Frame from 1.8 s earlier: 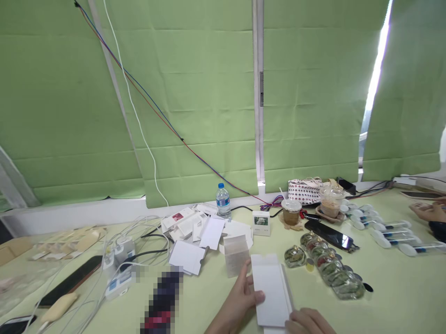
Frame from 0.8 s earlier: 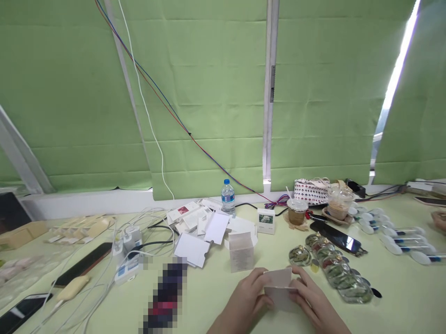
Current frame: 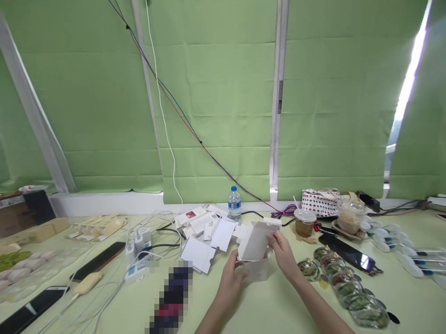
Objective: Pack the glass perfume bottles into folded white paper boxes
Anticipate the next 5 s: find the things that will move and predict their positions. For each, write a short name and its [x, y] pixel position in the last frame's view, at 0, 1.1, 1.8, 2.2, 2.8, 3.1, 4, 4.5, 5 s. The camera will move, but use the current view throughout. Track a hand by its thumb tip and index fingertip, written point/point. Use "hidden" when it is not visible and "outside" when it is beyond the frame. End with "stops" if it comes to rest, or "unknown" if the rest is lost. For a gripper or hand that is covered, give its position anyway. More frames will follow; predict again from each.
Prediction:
white folded paper insert: [255, 241] [257, 258] [259, 262] [257, 264] [255, 260] stops
round glass perfume bottle: [309, 270] [309, 270] [309, 270] [309, 270] [309, 270] [309, 270] [292, 302] [289, 298] [288, 304]
small round gold piece: [323, 283] [323, 283] [323, 283] [323, 283] [323, 281] [320, 283] [319, 304] [318, 318] hidden
left hand: [245, 273]/[245, 250] [246, 272]/[251, 254] [250, 274]/[254, 260] [253, 270]/[256, 263] [245, 266]/[241, 250] [294, 316]/[306, 298] [285, 307]/[291, 291] [281, 305]/[288, 289] [281, 315]/[289, 293]
right hand: [269, 233]/[263, 234] [271, 258]/[263, 257] [271, 258]/[265, 263] [279, 275]/[265, 262] [322, 261]/[318, 255] [329, 276]/[320, 271] [323, 315]/[314, 311] [333, 307]/[315, 290] unknown

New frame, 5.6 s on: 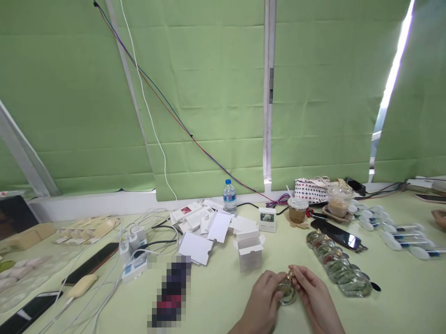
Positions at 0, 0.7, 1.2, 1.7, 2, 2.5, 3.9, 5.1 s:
white folded paper insert: [250, 249] [250, 249] [250, 249] [250, 249] [250, 249] [250, 249] [254, 266] [262, 256]
small white box with brown picture: [249, 252] [249, 252] [249, 252] [249, 252] [249, 252] [249, 252] [254, 256] [264, 258]
round glass perfume bottle: [286, 290] [285, 288] [283, 286] [283, 286] [281, 286] [279, 283] [252, 254] hidden
small round gold piece: hidden hidden [319, 286] [310, 279] hidden hidden hidden hidden
left hand: [282, 293]/[289, 276] [281, 293]/[289, 277] [276, 299]/[283, 278] [275, 296]/[281, 276] [276, 296]/[282, 275] [276, 293]/[278, 273] [250, 261]/[247, 247] [256, 272]/[250, 252]
right hand: [295, 270]/[291, 269] [289, 273]/[288, 274] [285, 276]/[279, 266] [310, 281]/[303, 274] [289, 274]/[276, 261] [293, 289]/[274, 264] [259, 263]/[248, 251] [270, 243]/[272, 233]

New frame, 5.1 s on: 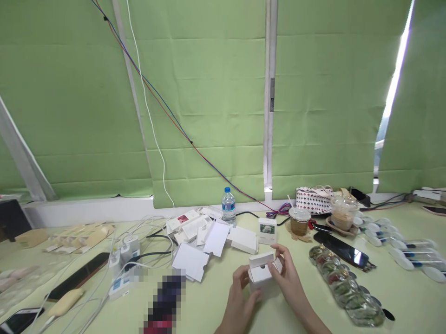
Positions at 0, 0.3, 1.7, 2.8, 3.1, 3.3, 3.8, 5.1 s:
small white box with brown picture: [264, 276] [265, 276] [263, 281] [262, 277] [262, 276] [269, 255] [267, 235] [267, 228]
white folded paper insert: [243, 239] [243, 239] [243, 239] [243, 239] [243, 239] [243, 239] [243, 239] [255, 277]
plain white flattened box: [217, 238] [217, 238] [217, 238] [217, 238] [217, 238] [217, 238] [217, 238] [230, 250]
left hand: [255, 292]/[250, 269] [257, 288]/[261, 275] [255, 284]/[254, 270] [256, 283]/[255, 266] [255, 296]/[250, 257] [254, 289]/[246, 254] [250, 288]/[244, 256] [235, 269]/[236, 255]
right hand: [271, 260]/[273, 248] [271, 261]/[274, 254] [270, 264]/[260, 265] [269, 273]/[259, 265] [276, 283]/[261, 259] [279, 265]/[268, 245] [275, 243]/[266, 226] [261, 261]/[258, 263]

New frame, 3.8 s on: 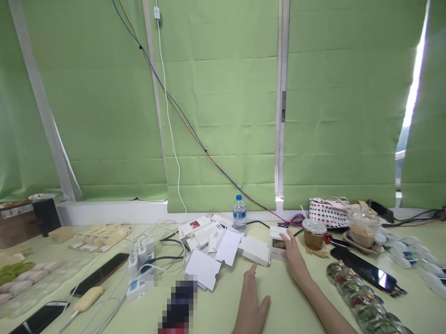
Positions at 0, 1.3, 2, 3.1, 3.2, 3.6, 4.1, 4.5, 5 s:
small white box with brown picture: [279, 245] [280, 236] stops
white folded paper insert: [255, 250] [270, 287] [274, 277] [279, 272] [281, 266] [291, 267] stops
plain white flattened box: [229, 246] [242, 257] [243, 261] [248, 260] [250, 262] [263, 283] [232, 269] [233, 271] [250, 266]
flat box with white flower picture: hidden [228, 239] [228, 239] [228, 239] [228, 239] [228, 239] [225, 240] [232, 227] [272, 276]
left hand: [263, 299]/[257, 264] [248, 277]/[249, 262] [268, 287]/[261, 266] [246, 288]/[253, 273] [248, 288]/[255, 275] [266, 294]/[262, 276] [244, 290]/[255, 274] [259, 289]/[263, 282] [259, 278]/[259, 291]
right hand: [288, 253]/[279, 235] [275, 271]/[272, 273] [284, 264]/[275, 258] [279, 293]/[268, 275] [286, 287]/[272, 273] [275, 286]/[263, 279] [233, 251]/[229, 230] [234, 240]/[238, 221] [283, 264]/[263, 270]

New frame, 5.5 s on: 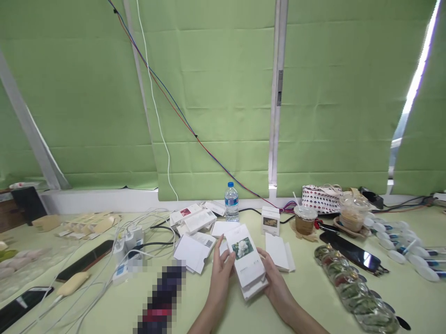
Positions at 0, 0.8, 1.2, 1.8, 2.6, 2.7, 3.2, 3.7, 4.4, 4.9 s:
white folded paper insert: [279, 252] [279, 252] [279, 252] [279, 252] [275, 252] [275, 252] [271, 249] [251, 249] [253, 255] [255, 251]
flat box with white flower picture: [247, 260] [242, 255] [248, 246] [252, 247] [246, 290] [246, 290] [262, 294] [263, 303] stops
left hand: [234, 250]/[224, 237] [228, 248]/[224, 243] [241, 257]/[238, 243] [239, 263]/[246, 266] [229, 261]/[235, 262] [233, 260]/[238, 261] [257, 276]/[260, 270] [248, 268]/[242, 247] [243, 261]/[244, 249] [243, 257]/[251, 256]
right hand: [264, 258]/[255, 249] [261, 260]/[262, 261] [259, 262]/[258, 268] [270, 254]/[266, 258] [273, 251]/[270, 247] [275, 251]/[273, 244] [275, 257]/[278, 249] [264, 258]/[262, 262] [272, 257]/[265, 257] [280, 250]/[271, 237]

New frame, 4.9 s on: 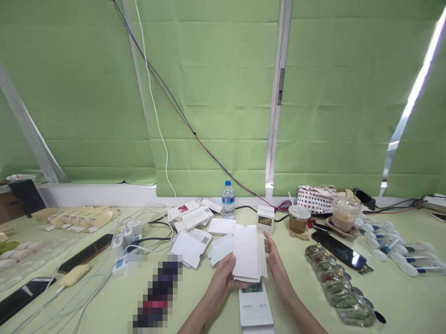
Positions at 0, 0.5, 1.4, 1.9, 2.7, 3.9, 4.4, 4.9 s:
white folded paper insert: [248, 253] [256, 261] [290, 262] stops
flat box with white flower picture: [254, 304] [254, 304] [253, 290] [241, 282] [253, 266] [249, 264] stops
left hand: [237, 257]/[244, 255] [244, 261]/[253, 264] [245, 268]/[240, 268] [232, 254]/[230, 252] [246, 268]/[237, 243] [247, 267]/[245, 258] [247, 275]/[251, 268] [315, 314]/[314, 309]
right hand: [272, 251]/[265, 237] [270, 250]/[266, 249] [261, 264]/[262, 276] [262, 258]/[255, 254] [268, 250]/[266, 237] unknown

